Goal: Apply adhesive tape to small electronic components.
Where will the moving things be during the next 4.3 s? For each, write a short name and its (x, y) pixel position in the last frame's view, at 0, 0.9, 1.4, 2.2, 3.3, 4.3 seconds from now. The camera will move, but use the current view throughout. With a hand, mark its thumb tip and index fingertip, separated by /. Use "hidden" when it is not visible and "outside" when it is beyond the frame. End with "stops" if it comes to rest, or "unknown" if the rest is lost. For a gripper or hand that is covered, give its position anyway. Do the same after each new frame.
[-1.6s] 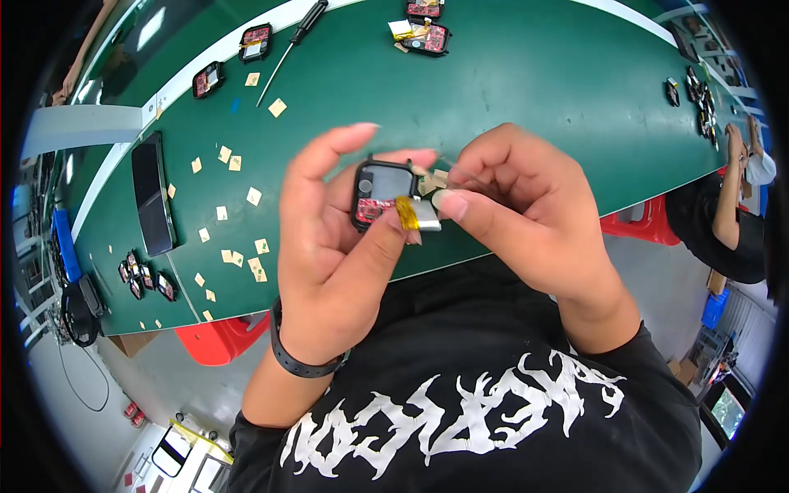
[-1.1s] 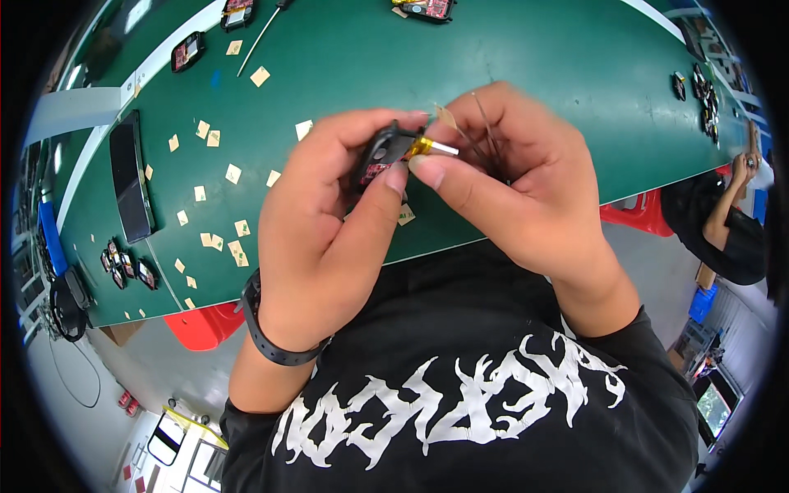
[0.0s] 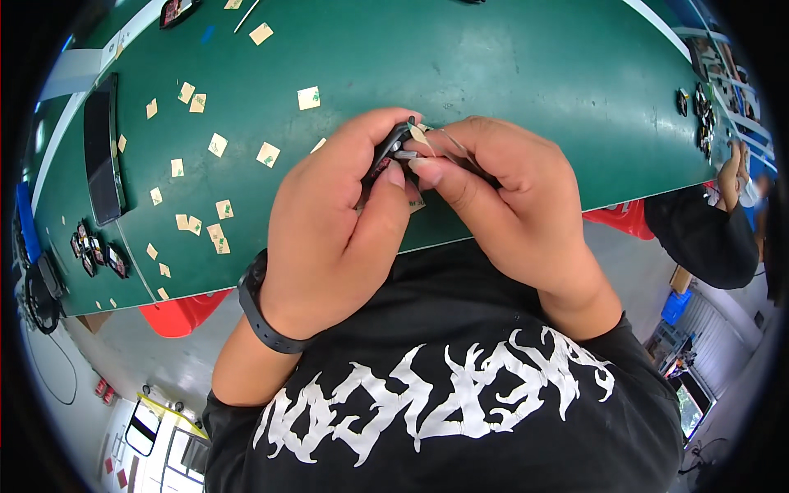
black watch case with red circuit board and battery: (392, 150) (376, 191) (360, 194) (301, 289) (147, 257) (105, 267)
black watch case with red circuit board and battery: outside outside outside outside outside (336, 151)
metal tweezers: (459, 154) (450, 146) (452, 153) (350, 258) (554, 40) (437, 148)
tan square of tape backing: (419, 134) (418, 109) (422, 112) (324, 214) (541, 12) (415, 110)
left hand: (389, 167)/(409, 118) (370, 211)/(390, 139) (373, 215)/(363, 154) (274, 339)/(282, 226) (138, 268)/(133, 252) (299, 181)/(300, 103)
right hand: (424, 164)/(420, 160) (392, 186)/(396, 168) (384, 205)/(406, 184) (294, 320)/(322, 284) (504, 33)/(537, 16) (406, 162)/(410, 119)

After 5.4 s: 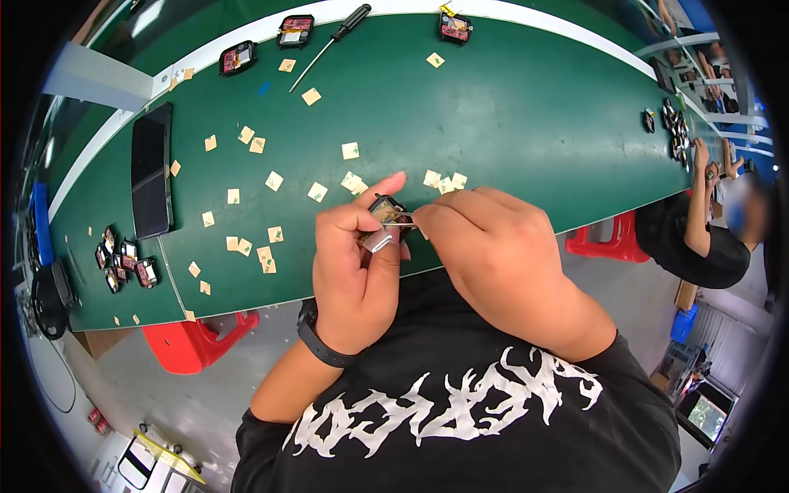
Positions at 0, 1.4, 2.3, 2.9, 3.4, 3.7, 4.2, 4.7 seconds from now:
black watch case with red circuit board and battery: (386, 216) (380, 207) (396, 212) (394, 209) (394, 213) (397, 219) (375, 236) (308, 280)
metal tweezers: (404, 221) (446, 196) (452, 216) (449, 198) (451, 188) (431, 179) (431, 193) (360, 253)
tan square of tape backing: (385, 212) hidden hidden hidden hidden (411, 164) (411, 183) (348, 255)
left hand: (391, 231)/(371, 220) (390, 218)/(372, 186) (397, 226)/(396, 196) (400, 223)/(397, 196) (397, 232)/(398, 195) (399, 235)/(400, 198) (373, 253)/(370, 206) (304, 296)/(310, 249)
right hand: (443, 242)/(440, 231) (415, 207)/(424, 207) (427, 225)/(425, 209) (420, 212)/(415, 209) (418, 213)/(418, 199) (406, 215)/(413, 197) (386, 219)/(404, 225) (321, 283)/(348, 282)

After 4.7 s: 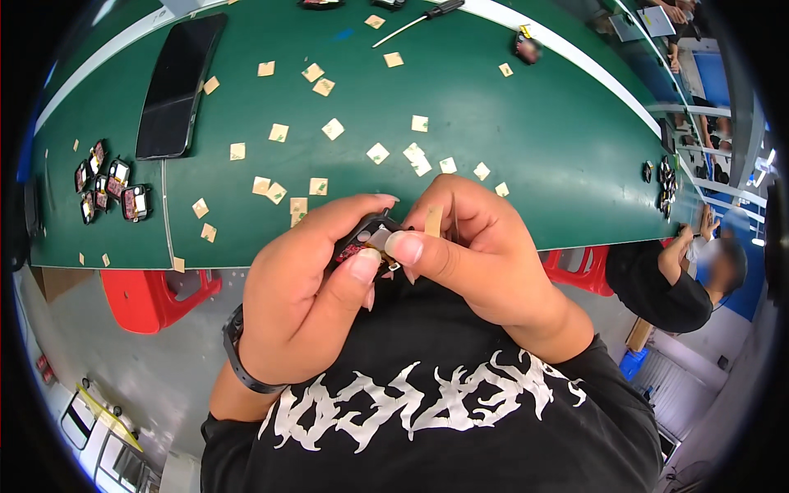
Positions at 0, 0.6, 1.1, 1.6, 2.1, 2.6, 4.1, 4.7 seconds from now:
black watch case with red circuit board and battery: (367, 243) (296, 237) (119, 203) (86, 213) stops
black watch case with red circuit board and battery: (526, 48) (526, 48) (526, 48) (469, 115) (430, 189) (441, 193) (431, 205) (430, 204)
metal tweezers: (449, 222) (368, 215) (542, 71) (491, 137) (496, 201) (445, 190) (469, 206) (467, 198)
tan square of tape backing: (434, 222) (345, 213) (393, 200) (432, 191) (462, 184) hidden hidden hidden
tan square of tape backing: hidden hidden hidden hidden (419, 182) hidden hidden (456, 170)
left hand: (363, 259)/(375, 209) (285, 264)/(284, 198) (129, 194)/(119, 185) (301, 206)/(298, 141) (409, 195)/(414, 150) (419, 203)/(427, 164) (413, 207)/(416, 172) (422, 221)/(420, 176)
right hand: (404, 245)/(420, 250) (339, 236)/(347, 227) (514, 77)/(550, 59) (454, 141)/(480, 100) (477, 194)/(494, 210) (460, 204)/(468, 199) (443, 212)/(442, 198) (443, 207)/(437, 200)

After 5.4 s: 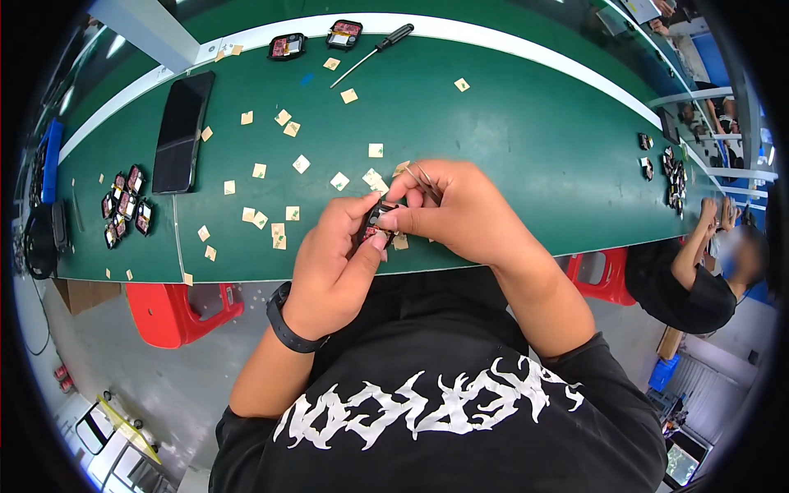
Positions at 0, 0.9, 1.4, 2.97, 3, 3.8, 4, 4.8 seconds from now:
black watch case with red circuit board and battery: (380, 224) (331, 255) (252, 234) hidden hidden hidden hidden hidden
metal tweezers: (425, 185) (396, 224) hidden (358, 206) (357, 206) (368, 199) (372, 198) (398, 205)
heap of watch cases with loose batteries: (673, 180) (673, 180) (673, 180) (662, 176) (659, 174) (636, 157) (624, 147) (553, 130)
tan square of tape backing: (402, 168) hidden hidden hidden hidden (387, 177) (391, 174) (423, 183)
left hand: (378, 238)/(378, 201) (322, 285)/(334, 217) (233, 247)/(230, 223) (355, 224)/(339, 233) (354, 224)/(339, 233) (365, 220)/(341, 243) (367, 219)/(342, 242) (375, 228)/(364, 231)
right hand: (389, 218)/(397, 203) (359, 249)/(369, 244) (374, 247)/(377, 242) (671, 160)/(679, 166) (669, 158)/(677, 166) (644, 145)/(651, 146) (630, 133)/(639, 133) (548, 102)/(569, 93)

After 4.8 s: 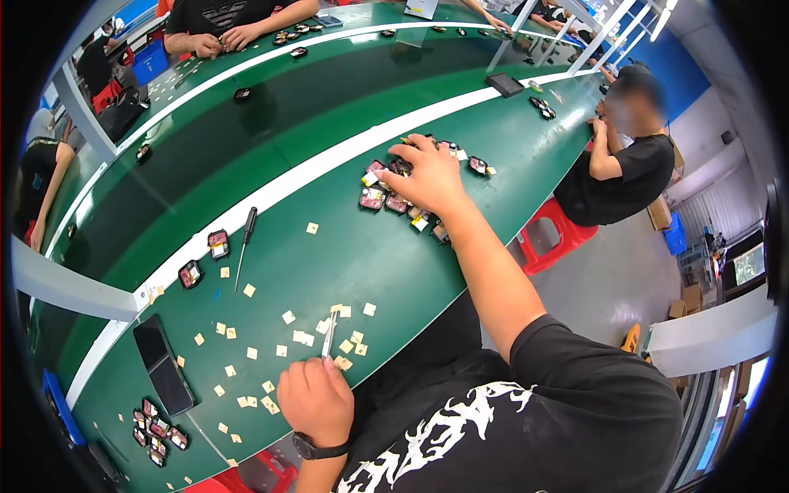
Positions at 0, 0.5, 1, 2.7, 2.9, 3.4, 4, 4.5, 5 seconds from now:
metal tweezers: (329, 336) (329, 339) (315, 344) (408, 319) (411, 318) (413, 319) (383, 324) (398, 317) (401, 311)
heap of watch cases with loose batteries: (404, 191) (341, 246) (331, 252) stops
black watch case with red circuit board and battery: (480, 166) (480, 166) (480, 166) (371, 342) (366, 343) (351, 345) (362, 341) (354, 349) (353, 348)
tan square of tape backing: (337, 309) (340, 306) (312, 318) (480, 238) (465, 236) (432, 233) stops
tan square of tape backing: hidden hidden hidden hidden hidden (370, 331) (377, 328) (382, 325) (379, 306)
left hand: (325, 361)/(320, 368) (325, 365)/(322, 369) (314, 367)/(311, 372) (390, 344)/(405, 354) (397, 344)/(408, 344) (374, 340)/(344, 310) (373, 346)/(354, 318) (358, 346)/(350, 321) (361, 348)/(347, 326)
right hand: (384, 176)/(397, 151) (314, 241)/(324, 205) (410, 175)/(412, 145) (450, 278)/(417, 267) (423, 303)/(392, 300) (414, 328)/(415, 322) (405, 328)/(409, 320) (402, 337)/(403, 327) (388, 342)/(387, 334)

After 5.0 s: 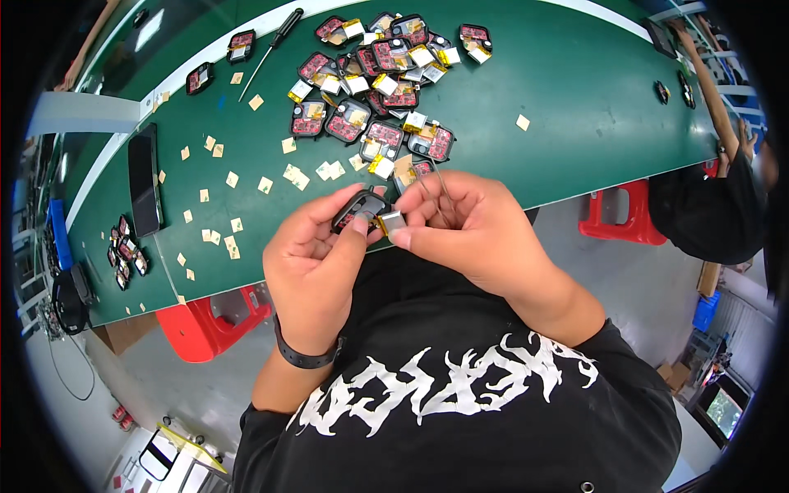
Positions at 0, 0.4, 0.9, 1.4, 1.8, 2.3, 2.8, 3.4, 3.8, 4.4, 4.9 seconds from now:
metal tweezers: (436, 197) (439, 221) (430, 212) (438, 186) (418, 188) (403, 219) (401, 231) (347, 317) (297, 310) (504, 170) (488, 144)
black watch case with red circuit board and battery: (364, 213) (369, 213) (377, 214) (377, 219) (367, 232) (358, 249) (350, 264) (323, 246) (285, 253) (154, 279) (139, 282)
tan square of tape backing: (409, 176) (410, 170) (411, 162) (412, 154) (389, 168) hidden hidden (324, 321) (282, 315) (378, 207) (466, 120)
left hand: (360, 222)/(355, 185) (367, 223)/(365, 192) (372, 229)/(378, 192) (371, 234)/(373, 195) (360, 244)/(362, 203) (361, 262)/(363, 238) (334, 283)/(355, 243) (296, 266)/(314, 226) (255, 271)/(277, 243) (143, 277)/(140, 267) (138, 276)/(126, 270)
right hand: (398, 231)/(403, 219) (404, 228)/(405, 216) (400, 222)/(401, 211) (384, 212)/(396, 206) (370, 232)/(388, 214) (363, 248)/(383, 241) (358, 264)/(374, 249) (350, 282)/(322, 270) (302, 283)/(282, 270) (468, 174)/(489, 149) (453, 157)/(467, 142)

